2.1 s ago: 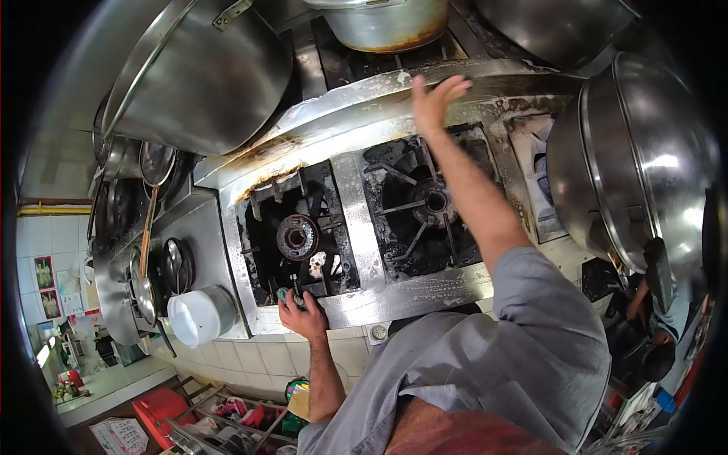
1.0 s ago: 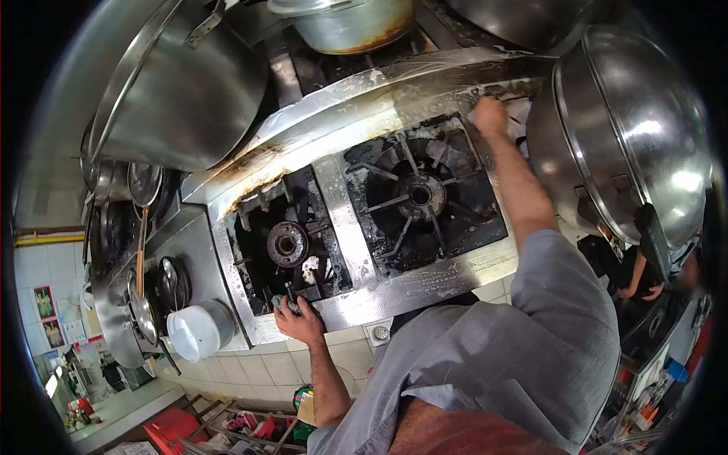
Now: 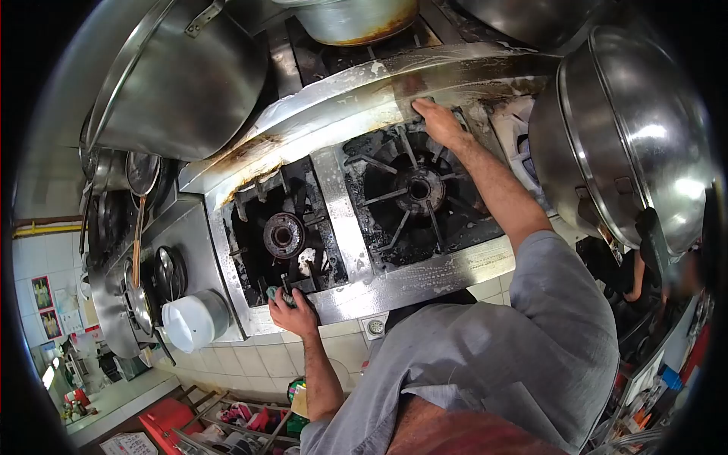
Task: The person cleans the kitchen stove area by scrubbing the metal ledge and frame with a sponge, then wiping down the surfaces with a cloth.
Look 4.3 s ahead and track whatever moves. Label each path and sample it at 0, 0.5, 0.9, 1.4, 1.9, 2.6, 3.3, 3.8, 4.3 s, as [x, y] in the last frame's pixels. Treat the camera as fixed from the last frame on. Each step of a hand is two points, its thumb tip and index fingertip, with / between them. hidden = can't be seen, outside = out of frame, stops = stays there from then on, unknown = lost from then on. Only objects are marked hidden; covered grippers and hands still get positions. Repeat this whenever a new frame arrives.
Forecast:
dark steel wool scrubber: [425, 102] [407, 105] [431, 111] [411, 117] [404, 102] [456, 89] [413, 71] hidden hidden
right hand: [429, 117]/[414, 107] [421, 115]/[413, 108] [442, 110]/[435, 108] [418, 120]/[408, 114] [410, 112]/[405, 107] [455, 88]/[452, 78] [423, 40]/[409, 47] [443, 40]/[478, 67] [390, 55]/[439, 67]

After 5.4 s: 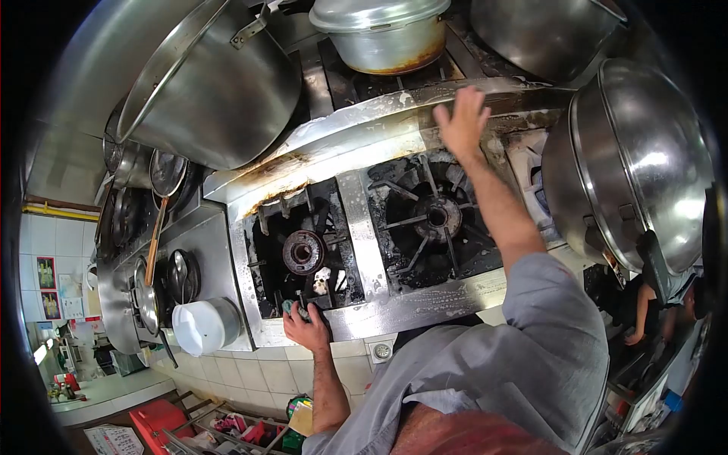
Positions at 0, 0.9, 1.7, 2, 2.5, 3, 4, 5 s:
dark steel wool scrubber: hidden hidden hidden hidden hidden hidden [478, 118] [437, 107]
right hand: [448, 106]/[469, 89] [437, 113]/[418, 93] [495, 96]/[493, 81] [476, 101]/[469, 82] [438, 118]/[424, 95] [429, 113]/[416, 92] [467, 114]/[470, 103] [447, 70]/[432, 81]

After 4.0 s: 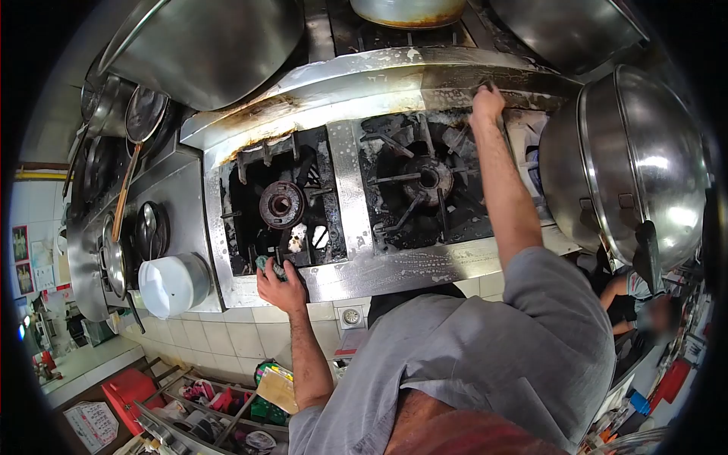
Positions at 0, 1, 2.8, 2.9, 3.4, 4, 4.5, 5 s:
dark steel wool scrubber: [483, 88] [445, 69] [455, 75] [459, 72] [449, 70] [439, 73] stops
right hand: [473, 81]/[477, 73] [463, 36]/[444, 44] [445, 69]/[466, 60] [447, 70]/[461, 55] [445, 70]/[452, 66] [433, 78]/[439, 74] [426, 77]/[433, 77] [430, 71]/[436, 72]

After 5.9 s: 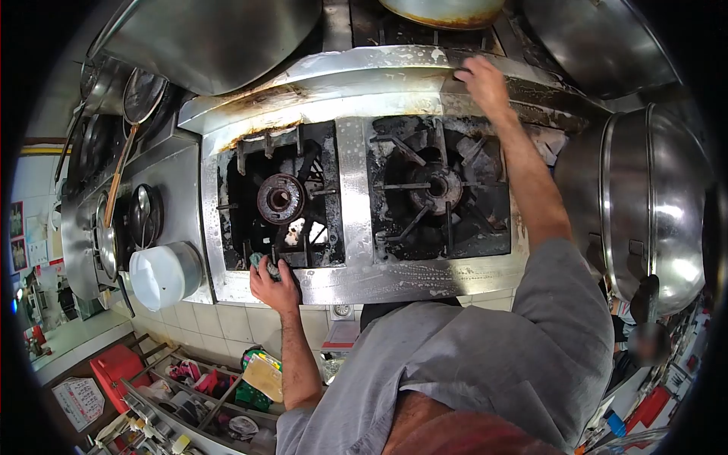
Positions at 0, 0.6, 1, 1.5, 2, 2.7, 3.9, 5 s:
right hand: [470, 72]/[470, 68] [466, 73]/[469, 66] [463, 72]/[475, 66] [455, 68]/[455, 60] unknown

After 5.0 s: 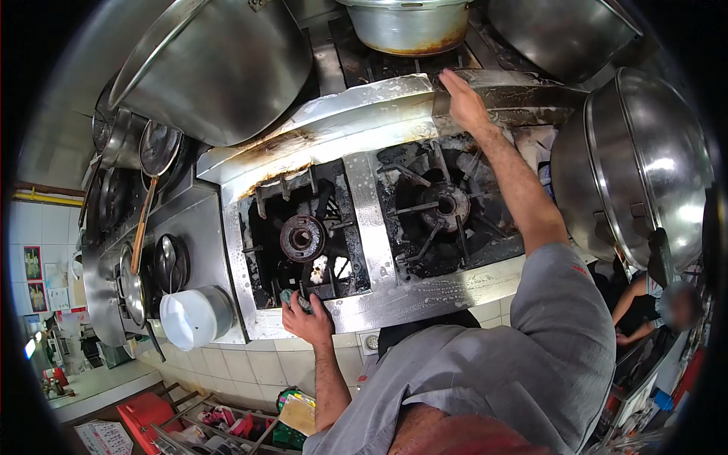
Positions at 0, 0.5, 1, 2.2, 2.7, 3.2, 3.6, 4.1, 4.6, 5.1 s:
dark steel wool scrubber: hidden hidden hidden [465, 102] [461, 80] [454, 80] [473, 105] [469, 106] [443, 120] [444, 125]
right hand: [454, 94]/[442, 74] [501, 86]/[497, 70] [441, 94]/[425, 78] [484, 90]/[478, 86] [485, 52]/[467, 68] [475, 57]/[456, 60] [481, 99]/[477, 98] [473, 96]/[472, 96] [451, 134]/[443, 127] [451, 137]/[446, 131]

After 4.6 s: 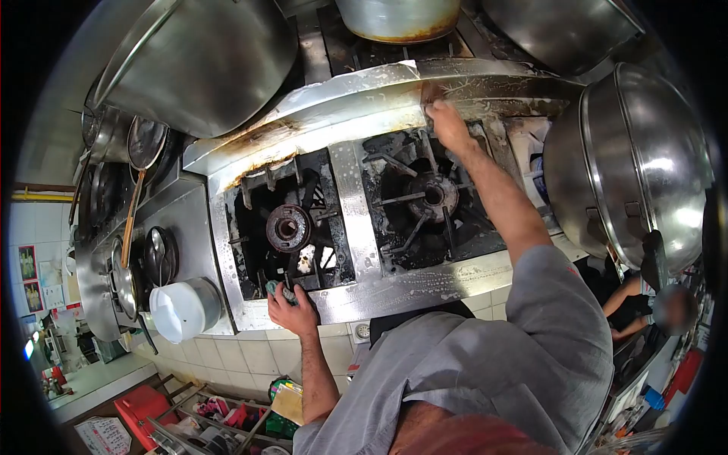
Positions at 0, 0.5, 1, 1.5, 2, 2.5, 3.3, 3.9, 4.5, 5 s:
dark steel wool scrubber: [432, 109] [432, 114] [435, 106] [450, 103] [506, 113] [445, 119] [429, 108] [427, 110] [476, 102] [448, 87]
right hand: [440, 123]/[432, 116] [440, 126]/[435, 120] [451, 111]/[449, 108] [458, 109]/[456, 108] [497, 114]/[491, 111] [464, 120]/[452, 115] [442, 120]/[429, 113] [434, 120]/[424, 114] [479, 107]/[471, 99] [472, 62]/[449, 60]

